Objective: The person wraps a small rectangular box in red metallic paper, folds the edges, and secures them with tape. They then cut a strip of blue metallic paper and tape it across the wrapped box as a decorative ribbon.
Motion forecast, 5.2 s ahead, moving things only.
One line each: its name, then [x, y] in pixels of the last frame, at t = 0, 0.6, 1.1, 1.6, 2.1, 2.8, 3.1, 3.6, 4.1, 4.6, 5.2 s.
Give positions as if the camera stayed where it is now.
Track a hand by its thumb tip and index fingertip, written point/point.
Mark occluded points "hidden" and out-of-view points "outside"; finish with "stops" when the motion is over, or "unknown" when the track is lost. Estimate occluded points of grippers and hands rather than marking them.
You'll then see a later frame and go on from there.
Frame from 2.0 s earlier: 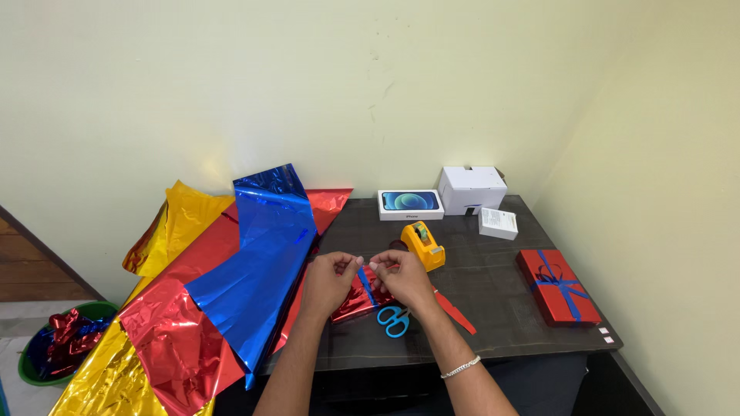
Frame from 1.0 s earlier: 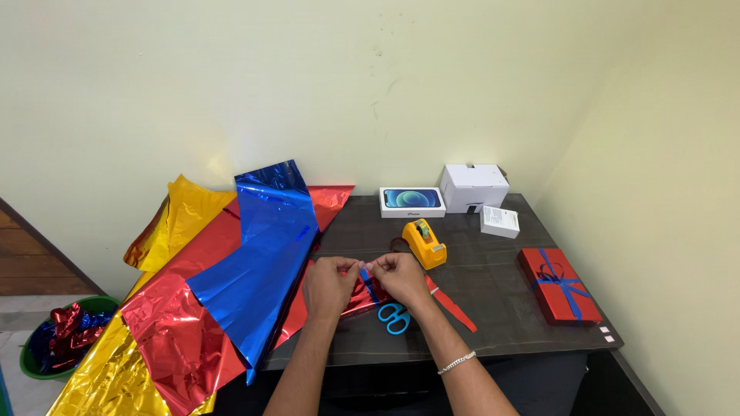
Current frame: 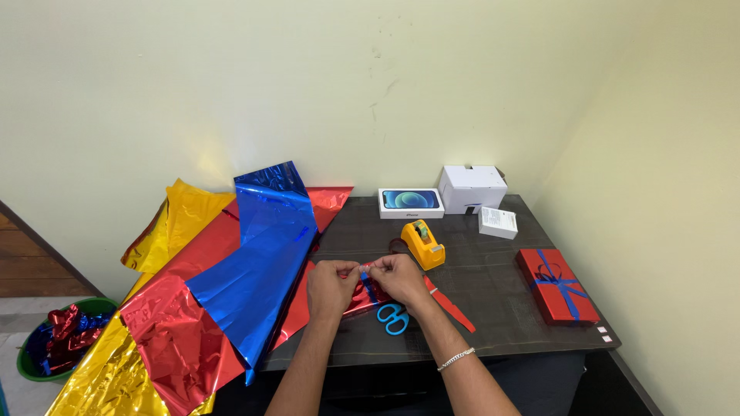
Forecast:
red foil-wrapped box with one blue band: [363, 292] [364, 294] [363, 289] [365, 289] [368, 286] [377, 257] [374, 248] [384, 242] [369, 246] [353, 267] [353, 269]
left hand: [362, 267]/[356, 265] [360, 274]/[345, 256] [362, 273]/[340, 258] [359, 276]/[343, 263] [372, 280]/[358, 255] [383, 286]/[350, 238] [382, 276]/[347, 236] [372, 251]/[349, 220] [357, 235]/[343, 210] [358, 244]/[350, 230] [357, 247]/[351, 234]
right hand: [365, 268]/[366, 274] [366, 275]/[375, 275] [370, 271]/[374, 272] [370, 271]/[378, 266] [390, 257]/[388, 250] [429, 264]/[429, 257] [415, 267]/[415, 257] [410, 234]/[414, 219] [388, 236]/[388, 218] [369, 255]/[370, 238] [370, 239]/[369, 231]

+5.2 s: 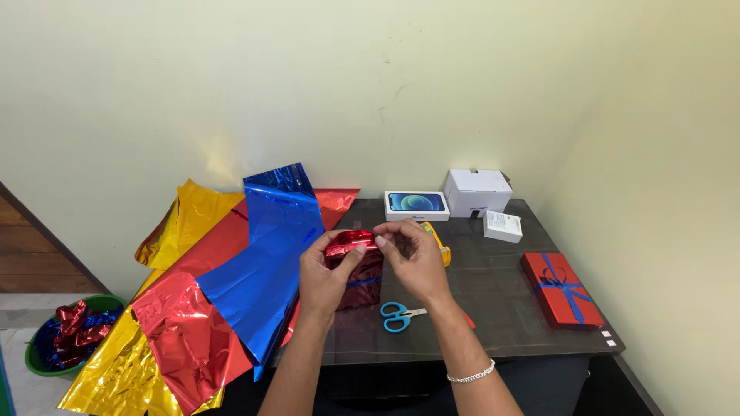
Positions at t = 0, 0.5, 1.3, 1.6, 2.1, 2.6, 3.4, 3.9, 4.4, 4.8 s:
left hand: [362, 248]/[357, 234] [359, 241]/[358, 237] [352, 240]/[353, 241] [351, 241]/[354, 241] [351, 245]/[352, 238] [351, 244]/[344, 231] [344, 240]/[341, 226] [351, 237]/[342, 226] [344, 235]/[344, 228] [343, 236]/[345, 229]
right hand: [376, 240]/[374, 232] [378, 234]/[375, 226] [380, 246]/[375, 237] [378, 238]/[374, 237] [360, 248]/[375, 235] [361, 251]/[376, 239] [370, 257]/[371, 234] [447, 251]/[446, 245] [434, 244]/[440, 248] [437, 244]/[441, 252]

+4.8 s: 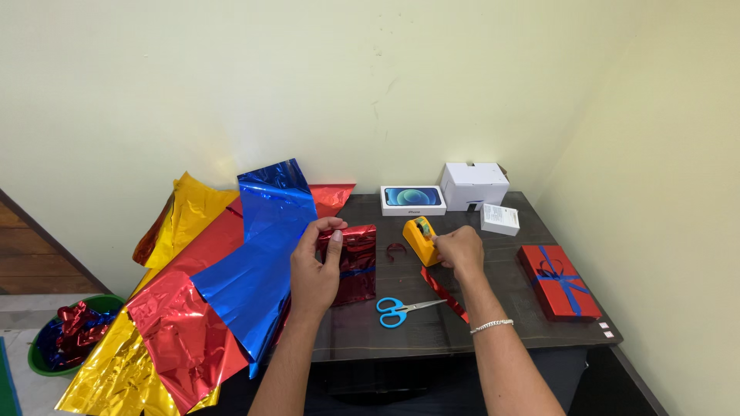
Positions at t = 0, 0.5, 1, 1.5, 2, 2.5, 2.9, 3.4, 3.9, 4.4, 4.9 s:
left hand: [339, 231]/[340, 225] [339, 231]/[341, 225] [339, 231]/[341, 226] [338, 236]/[341, 224] [339, 235]/[340, 224] [338, 234]/[340, 223] [339, 236]/[341, 225] [340, 237]/[342, 227] [344, 235]/[341, 227] [348, 241]/[338, 222] [351, 246]/[339, 230]
right hand: [435, 238]/[439, 245] [439, 234]/[439, 237] [443, 243]/[442, 243] [443, 245]/[446, 241] [446, 251]/[453, 242] [434, 254]/[451, 241] [362, 243]/[383, 223] [349, 242]/[375, 225] [349, 241]/[380, 227] [382, 248]/[391, 238] [382, 260]/[394, 246]

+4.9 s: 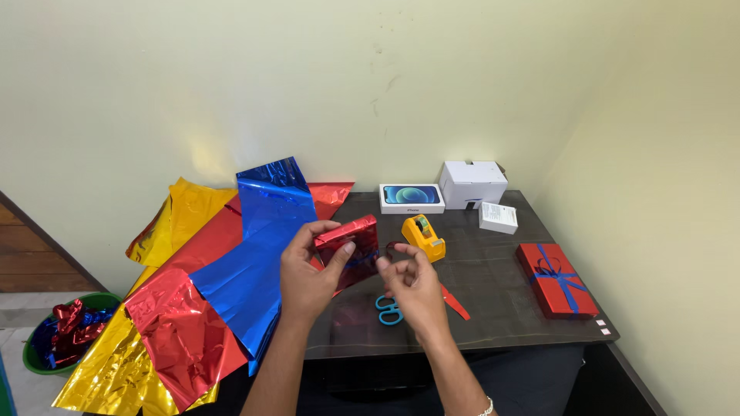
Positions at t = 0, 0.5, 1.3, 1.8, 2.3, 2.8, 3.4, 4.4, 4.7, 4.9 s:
red foil-wrapped box with one blue band: [350, 252] [357, 260] [365, 267] [367, 269] [371, 265] [379, 261] stops
blue-handled scissors: [395, 309] [395, 309] [395, 309] [400, 302] [408, 300] [434, 287] [415, 254] [330, 292] [315, 286] [308, 267]
left hand: [351, 245]/[339, 229] [334, 304]/[352, 291] [336, 304]/[354, 272] [260, 273]/[235, 259] [360, 309]/[348, 278] [375, 303]/[362, 277] [268, 263]/[239, 248] [219, 236]/[222, 231] [214, 278]/[212, 277] [216, 277]/[210, 275]
right hand: [382, 260]/[393, 246] [384, 267]/[390, 249] [387, 274]/[389, 265] [390, 319]/[402, 284] [406, 312]/[413, 294] [434, 302]/[440, 291] [423, 262]/[421, 252] [331, 271]/[310, 280] [308, 278]/[305, 274] [303, 264]/[302, 253]

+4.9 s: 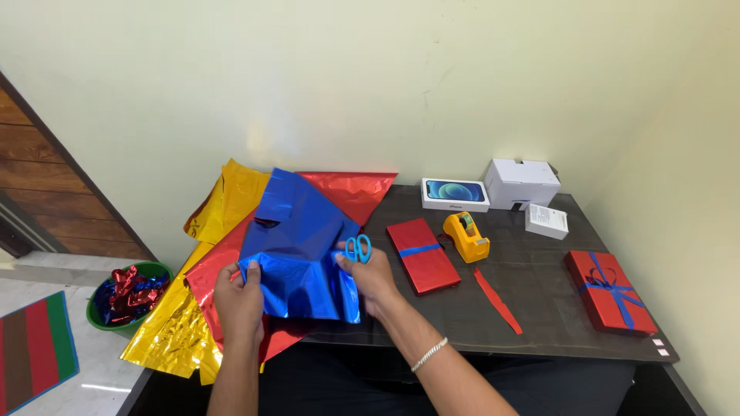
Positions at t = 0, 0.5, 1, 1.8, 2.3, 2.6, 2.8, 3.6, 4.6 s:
blue-handled scissors: [358, 260] [366, 261] [368, 263] [367, 274] [367, 273] [362, 276] [359, 278] [359, 278] [359, 271]
blue metallic paper sheet: [301, 248] [301, 250] [305, 261] [321, 247] [317, 232] [293, 231] [299, 237] [322, 233] [302, 240]
left hand: [254, 263]/[248, 261] [254, 279]/[238, 275] [252, 266]/[256, 265] [324, 264]/[295, 258] [308, 239]/[302, 223] [285, 261]/[285, 252] [290, 267]/[291, 258] [342, 276]/[310, 253] [318, 287]/[284, 261]
right hand: [337, 256]/[337, 246] [349, 275]/[340, 251] [352, 269]/[346, 252] [345, 271]/[345, 266] [346, 267]/[344, 260] [342, 269]/[339, 265] [336, 278]/[336, 275] [339, 276]/[335, 266] [338, 276]/[338, 251]

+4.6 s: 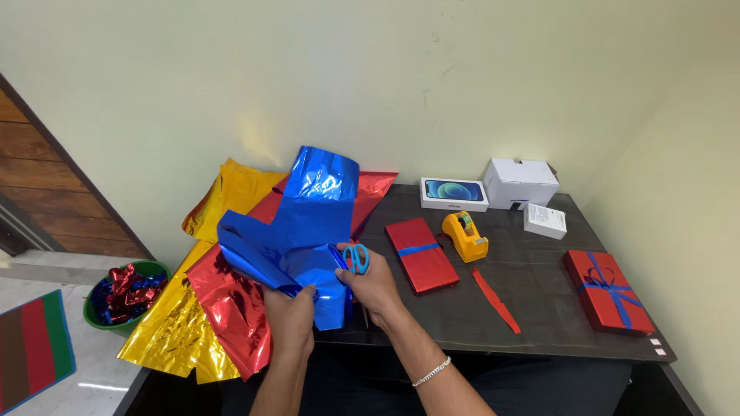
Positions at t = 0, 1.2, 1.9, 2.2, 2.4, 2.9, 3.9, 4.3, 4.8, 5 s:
blue-handled scissors: [357, 270] [364, 271] [400, 272] [386, 264] [374, 271] [355, 280] [363, 267] [373, 259] [369, 300] [366, 306]
blue metallic paper sheet: [301, 239] [270, 258] [264, 251] [267, 250] [268, 249] [266, 247] [263, 250] stops
left hand: [316, 286]/[283, 259] [320, 278]/[307, 270] [324, 262]/[314, 259] [324, 255]/[317, 253] [323, 251]/[319, 252] [322, 250]/[317, 252] [309, 250]/[306, 250] [312, 250]/[304, 249] [320, 262]/[310, 259] [323, 259]/[310, 256]
right hand: [336, 275]/[337, 251] [344, 266]/[345, 258] [400, 243]/[405, 248] [383, 255]/[395, 250] [362, 271]/[372, 270] [346, 294]/[352, 282] [372, 264]/[360, 282] [367, 283]/[363, 262] [364, 307]/[363, 320] [363, 312]/[359, 325]

